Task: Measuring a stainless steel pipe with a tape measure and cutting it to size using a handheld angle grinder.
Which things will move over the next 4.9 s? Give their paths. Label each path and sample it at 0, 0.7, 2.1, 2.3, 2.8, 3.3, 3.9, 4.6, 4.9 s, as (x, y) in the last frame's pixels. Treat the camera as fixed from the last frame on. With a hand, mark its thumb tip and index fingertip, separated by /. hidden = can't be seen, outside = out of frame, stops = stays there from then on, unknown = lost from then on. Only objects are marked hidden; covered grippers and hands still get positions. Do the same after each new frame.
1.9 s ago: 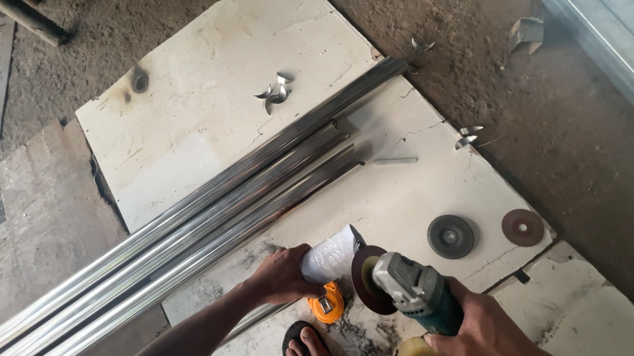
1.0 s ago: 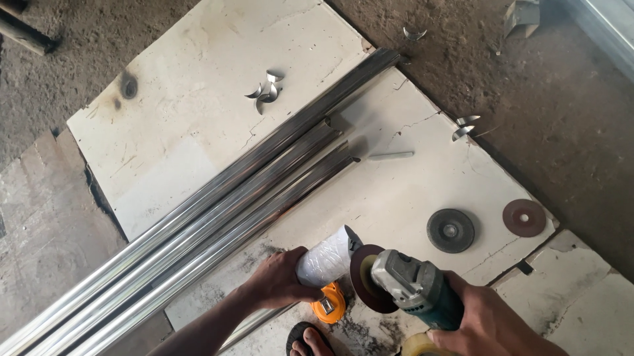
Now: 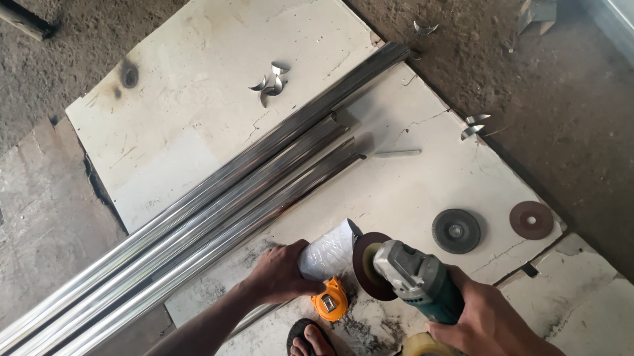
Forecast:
green angle grinder with red disc: (418, 280) (421, 278) (433, 260) (426, 266) (435, 259) (425, 269) stops
left hand: (324, 289)/(314, 256) (319, 291)/(313, 255) (319, 298)/(315, 263) (321, 297)/(314, 268) (319, 301)/(317, 274) (317, 296)/(315, 282) (320, 300)/(320, 278) stops
right hand: (430, 321)/(426, 280) (433, 318)/(427, 281) (444, 303)/(448, 263) (440, 311)/(447, 280) (444, 300)/(447, 263) (437, 314)/(443, 269) (438, 311)/(443, 267) (434, 312)/(443, 278) (440, 312)/(445, 281)

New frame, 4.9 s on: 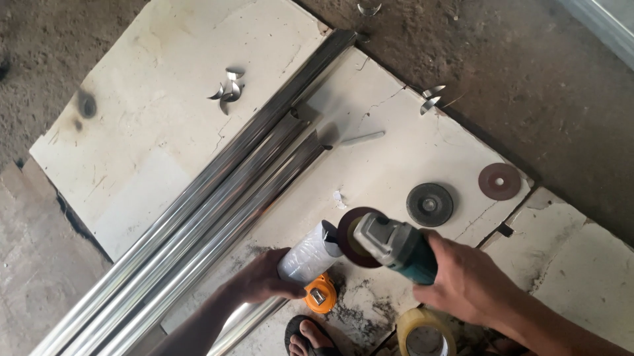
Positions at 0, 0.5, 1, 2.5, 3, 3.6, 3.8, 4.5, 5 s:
green angle grinder with red disc: (400, 247) (467, 234) (445, 211) (411, 222) (409, 222) (414, 220) (414, 220) (441, 249) (418, 235)
steel pipe with paper-wrapped end: (295, 266) (304, 258) (310, 255) (305, 258) (306, 259) (306, 260) (308, 261) (309, 268) (313, 271)
left hand: (302, 296)/(304, 272) (304, 278)/(317, 266) (301, 269)/(322, 259) (307, 279)/(319, 269) (308, 281)/(318, 270) (309, 284)/(319, 271) (311, 287)/(320, 271) (316, 298)/(309, 271) (321, 300)/(315, 269)
right hand: (417, 288)/(420, 258) (473, 251)/(452, 250) (453, 236)/(438, 220) (423, 254)/(411, 235) (422, 253)/(410, 235) (427, 250)/(411, 224) (440, 243)/(411, 206) (466, 279)/(440, 234) (445, 264)/(420, 218)

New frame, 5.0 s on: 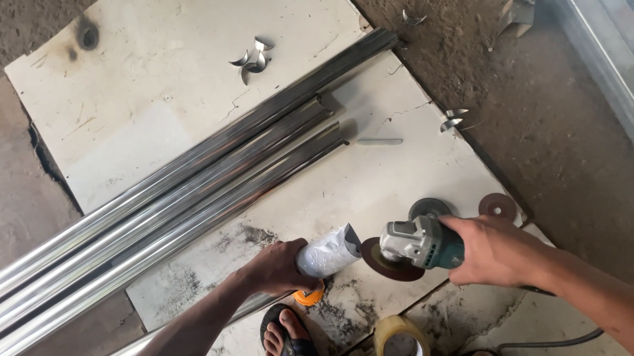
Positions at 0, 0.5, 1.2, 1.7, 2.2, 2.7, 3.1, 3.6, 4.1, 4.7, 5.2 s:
green angle grinder with red disc: (431, 244) (424, 246) (422, 247) (423, 241) (420, 244) (421, 240) (421, 243) (416, 242) (421, 238) stops
right hand: (455, 277)/(434, 229) (448, 277)/(434, 218) (449, 277)/(432, 217) (446, 273)/(434, 219) (447, 274)/(432, 216) (445, 268)/(432, 212) (444, 271)/(431, 215) (441, 275)/(427, 212) (444, 265)/(429, 209) stops

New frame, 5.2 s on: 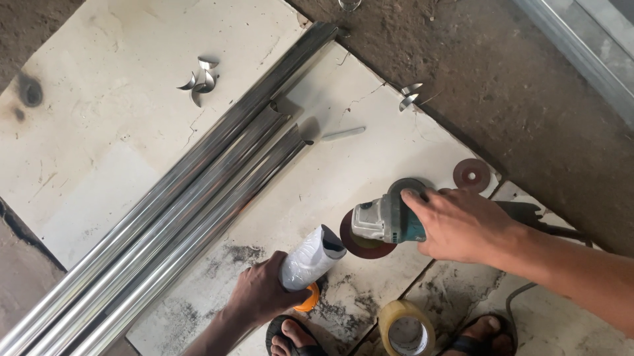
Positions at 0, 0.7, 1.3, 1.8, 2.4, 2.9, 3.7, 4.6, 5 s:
green angle grinder with red disc: (399, 220) (396, 224) (398, 236) (401, 245) (384, 240) (380, 236) (393, 234) (380, 234) (375, 242)
steel pipe with paper-wrapped end: (297, 270) (295, 267) (295, 260) (298, 249) (297, 239) (298, 238) (295, 237) (296, 244) (290, 244)
left hand: (307, 296)/(292, 262) (304, 294)/(290, 260) (306, 284)/(286, 255) (308, 265)/(285, 244) (306, 254)/(283, 234) (306, 255)/(283, 236) (302, 255)/(282, 233) (306, 263)/(285, 241) (304, 263)/(280, 243)
right hand: (423, 242)/(400, 188) (423, 250)/(404, 196) (406, 268)/(403, 247) (394, 263)/(393, 258) (377, 259)/(384, 252) (376, 257)/(380, 249) (385, 255)/(390, 243) (378, 260)/(379, 229) (383, 271)/(381, 248)

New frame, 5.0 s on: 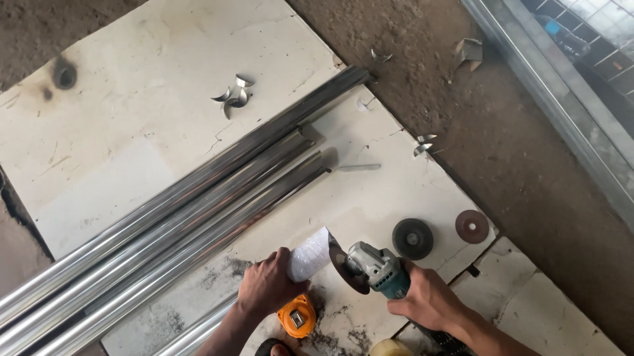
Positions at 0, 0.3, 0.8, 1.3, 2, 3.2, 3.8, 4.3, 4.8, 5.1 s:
green angle grinder with red disc: (386, 274) (400, 260) (392, 243) (384, 247) (389, 250) (399, 246) (429, 263) (412, 261) (395, 254) (382, 250)
steel pipe with paper-wrapped end: (297, 264) (302, 268) (308, 280) (311, 284) (314, 287) (313, 293) (303, 261) stops
left hand: (308, 286)/(288, 262) (307, 294)/(294, 264) (308, 313)/(306, 281) (310, 317)/(311, 290) (311, 320)/(322, 299) (306, 320)/(314, 309) (309, 279)/(291, 258) (360, 300)/(340, 275) (395, 313)/(377, 300) (400, 308)/(384, 295)
right hand: (392, 303)/(390, 281) (400, 288)/(403, 267) (389, 267)/(397, 234) (384, 270)/(393, 231) (385, 273)/(401, 229) (395, 264)/(410, 225) (428, 255)/(407, 255) (414, 261)/(394, 243) (394, 252)/(381, 241) (380, 247)/(365, 240)

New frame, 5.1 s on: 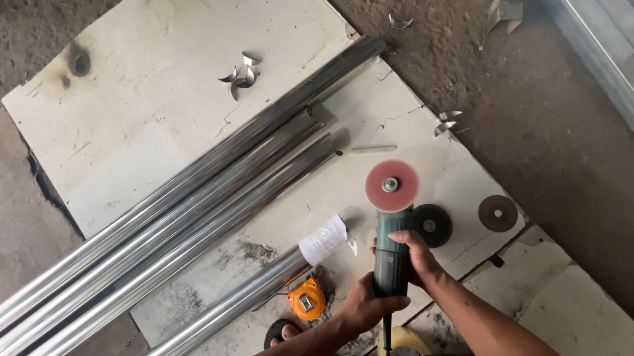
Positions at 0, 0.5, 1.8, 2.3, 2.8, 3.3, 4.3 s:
green angle grinder with red disc: (393, 239) (390, 228) stops
steel pipe with paper-wrapped end: (308, 249) (308, 249) (311, 264) stops
left hand: (409, 300)/(395, 284) (322, 271)/(297, 233) (327, 287)/(315, 262) (325, 286)/(315, 262) (325, 287)/(316, 261) (324, 285)/(315, 259) (326, 282)/(317, 257)
right hand: (392, 236)/(376, 228) (378, 243)/(387, 238) (355, 263)/(351, 259) (352, 265)/(344, 256) (350, 264)/(353, 262) (346, 263)/(363, 270) (345, 257)/(354, 255)

